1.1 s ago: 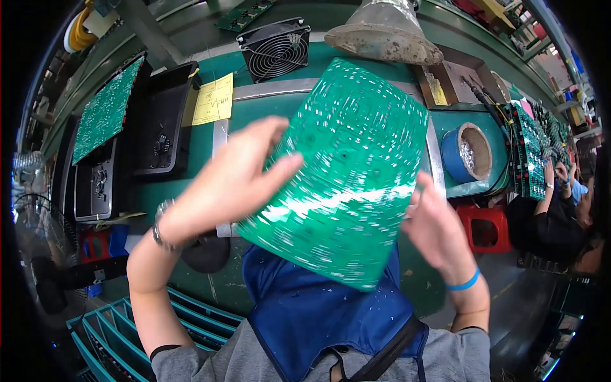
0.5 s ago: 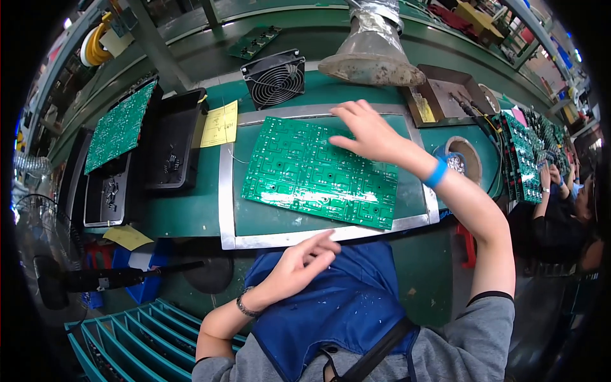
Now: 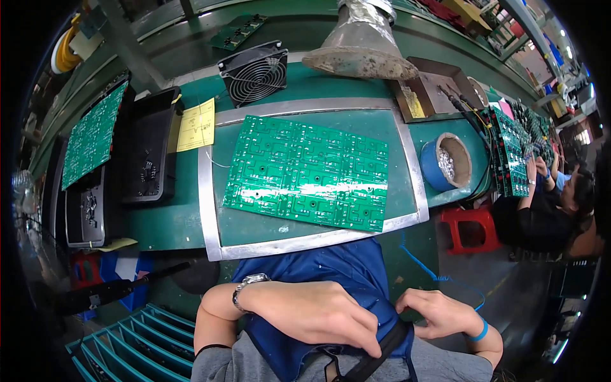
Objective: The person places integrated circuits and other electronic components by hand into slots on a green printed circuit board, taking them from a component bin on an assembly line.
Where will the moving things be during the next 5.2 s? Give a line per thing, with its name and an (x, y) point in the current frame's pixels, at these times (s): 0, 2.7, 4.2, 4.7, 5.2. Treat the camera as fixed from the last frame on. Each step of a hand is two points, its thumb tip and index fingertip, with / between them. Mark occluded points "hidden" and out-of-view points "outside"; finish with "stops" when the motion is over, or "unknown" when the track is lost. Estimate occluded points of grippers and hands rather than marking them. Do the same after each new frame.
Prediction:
left hand: (348, 347)/(373, 350) outside (416, 322)/(444, 305) (446, 353)/(478, 335) outside
right hand: (413, 326)/(401, 310) outside (232, 309)/(228, 303) outside outside

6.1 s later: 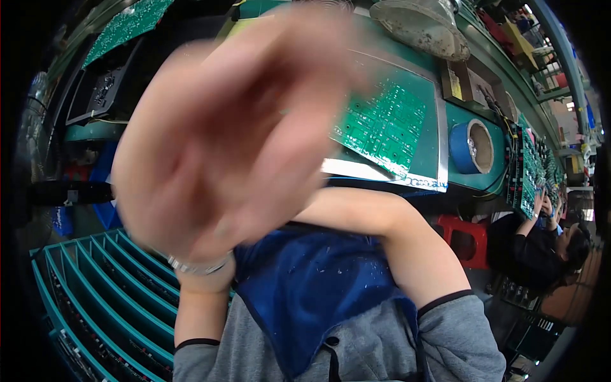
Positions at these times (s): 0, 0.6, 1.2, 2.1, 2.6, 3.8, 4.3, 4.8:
left hand: (261, 31)/(314, 87) (251, 207)/(256, 211) (337, 214)/(334, 201) (351, 205)/(349, 194) (359, 216)/(360, 191) (398, 234)/(391, 223) (364, 244)/(357, 237) (333, 234)/(328, 223)
right hand: (221, 232)/(218, 229) (321, 222)/(319, 205) (364, 213)/(366, 202) (355, 208)/(360, 198) (357, 206)/(366, 214) (530, 172)/(533, 195) (487, 210)/(488, 227) (445, 198)/(439, 210)

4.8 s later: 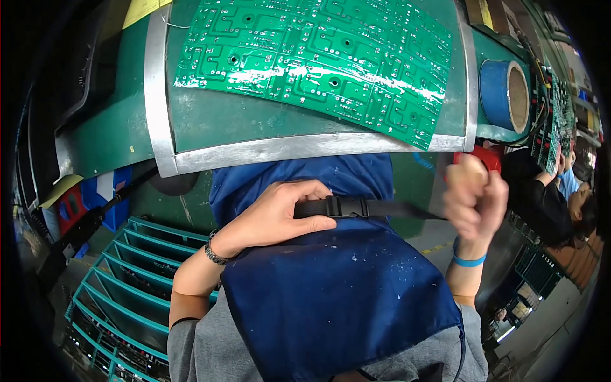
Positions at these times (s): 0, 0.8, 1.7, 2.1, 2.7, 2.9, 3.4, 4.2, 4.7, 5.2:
left hand: (333, 225)/(325, 205) (244, 244)/(234, 264) (343, 203)/(336, 185) (337, 198)/(327, 187) (308, 190)/(309, 188) (309, 191)/(307, 183) (355, 208)/(350, 188) (336, 186)/(336, 168) (285, 214)/(298, 177) (82, 70)/(74, 55)
right hand: (482, 179)/(472, 189) (383, 219)/(389, 214) (385, 186)/(393, 192) (357, 200)/(356, 180) (345, 200)/(344, 179) (363, 198)/(367, 183) (378, 194)/(385, 198) (358, 200)/(360, 182) (410, 206)/(412, 164) (443, 91)/(455, 70)

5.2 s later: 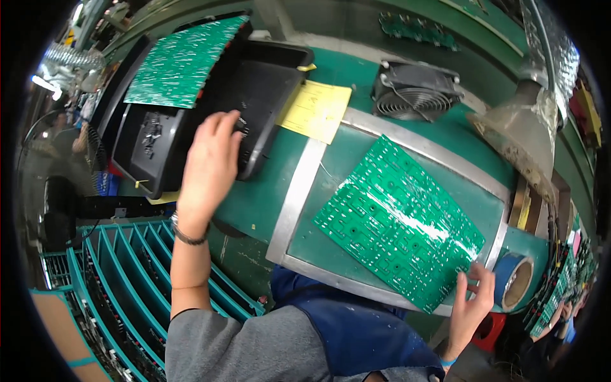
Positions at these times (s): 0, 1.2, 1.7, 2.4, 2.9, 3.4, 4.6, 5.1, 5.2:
small black component bin: (151, 138) (151, 138) (151, 138) (151, 138) (149, 144) (153, 157) (158, 144) (157, 153) (157, 153)
handful of black transistors: (152, 134) (152, 134) (152, 134) (151, 150) (160, 176) (177, 188) hidden (305, 247) (357, 242)
left hand: (238, 136)/(234, 114) (234, 126)/(238, 102) (150, 138)/(142, 120) (162, 129)/(156, 116) (171, 155)/(172, 150) (192, 215)/(185, 172) (169, 166)/(169, 164) (313, 208)/(309, 250) (375, 210)/(374, 241)
right hand: (458, 277)/(474, 264) (462, 258)/(484, 231) (468, 253)/(487, 228) (471, 253)/(488, 231) (470, 251)/(486, 228) (463, 252)/(480, 229) (454, 249)/(480, 232) (461, 255)/(480, 229) (463, 259)/(482, 231)

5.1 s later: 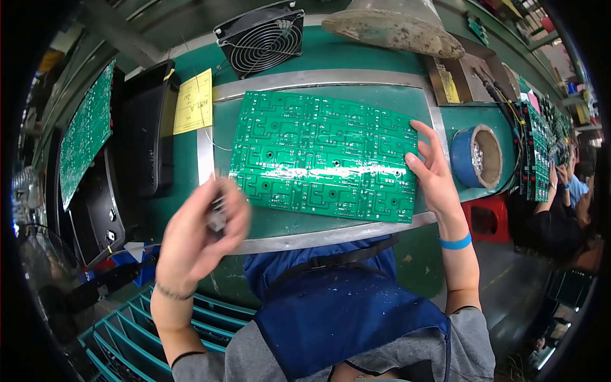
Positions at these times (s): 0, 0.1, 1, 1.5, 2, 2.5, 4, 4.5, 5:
green printed circuit board: (325, 156) (328, 160) (331, 168) stops
handful of black transistors: (218, 214) (270, 188) (349, 163) (330, 135) (323, 127) (327, 127) (325, 128) (315, 131) (330, 136)
three-legged transistor with metal tab: hidden hidden (363, 146) (413, 120) (407, 122) (406, 124) (405, 123) (400, 125) (406, 120)
left hand: (206, 174)/(221, 213) (268, 148)/(284, 178) (358, 112)/(375, 162) (337, 104)/(356, 131) (329, 100)/(344, 119) (323, 105)/(332, 120) (323, 107)/(333, 113) (309, 111)/(312, 118) (333, 119)/(333, 123)
right hand: (406, 157)/(412, 123) (410, 158)/(415, 123) (367, 152)/(372, 130) (416, 116)/(409, 109) (407, 127)/(411, 116) (405, 117)/(405, 115) (403, 117)/(404, 112) (396, 121)/(403, 107) (403, 112)/(406, 100)

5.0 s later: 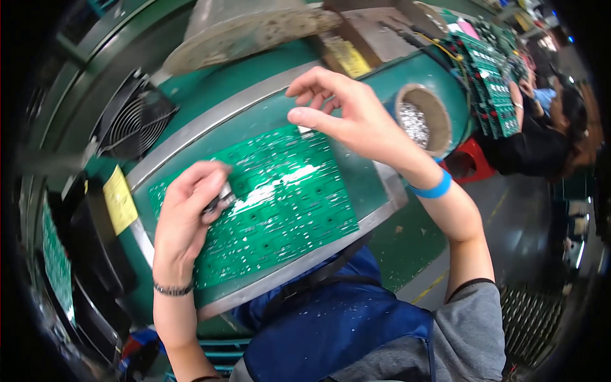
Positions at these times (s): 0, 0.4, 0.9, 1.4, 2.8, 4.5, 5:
handful of black transistors: (220, 199) (226, 206) (224, 202) (230, 208) (242, 211) (252, 215) (245, 228)
three-legged transistor with metal tab: hidden (270, 172) (326, 155) (323, 154) stops
three-legged transistor with metal tab: hidden hidden (232, 185) (237, 197) (251, 199) (350, 181) (334, 186)
left hand: (219, 174)/(226, 173) (232, 166)/(241, 166) (214, 170)/(239, 174) (219, 176)/(246, 176) (234, 189)/(248, 188) (257, 211)/(266, 191) (235, 200)/(260, 202)
right hand: (291, 126)/(294, 106) (275, 171)/(274, 156) (325, 150)/(325, 143) (320, 149)/(321, 142) (318, 153)/(318, 146) (347, 180)/(345, 170) (334, 178)/(333, 171)

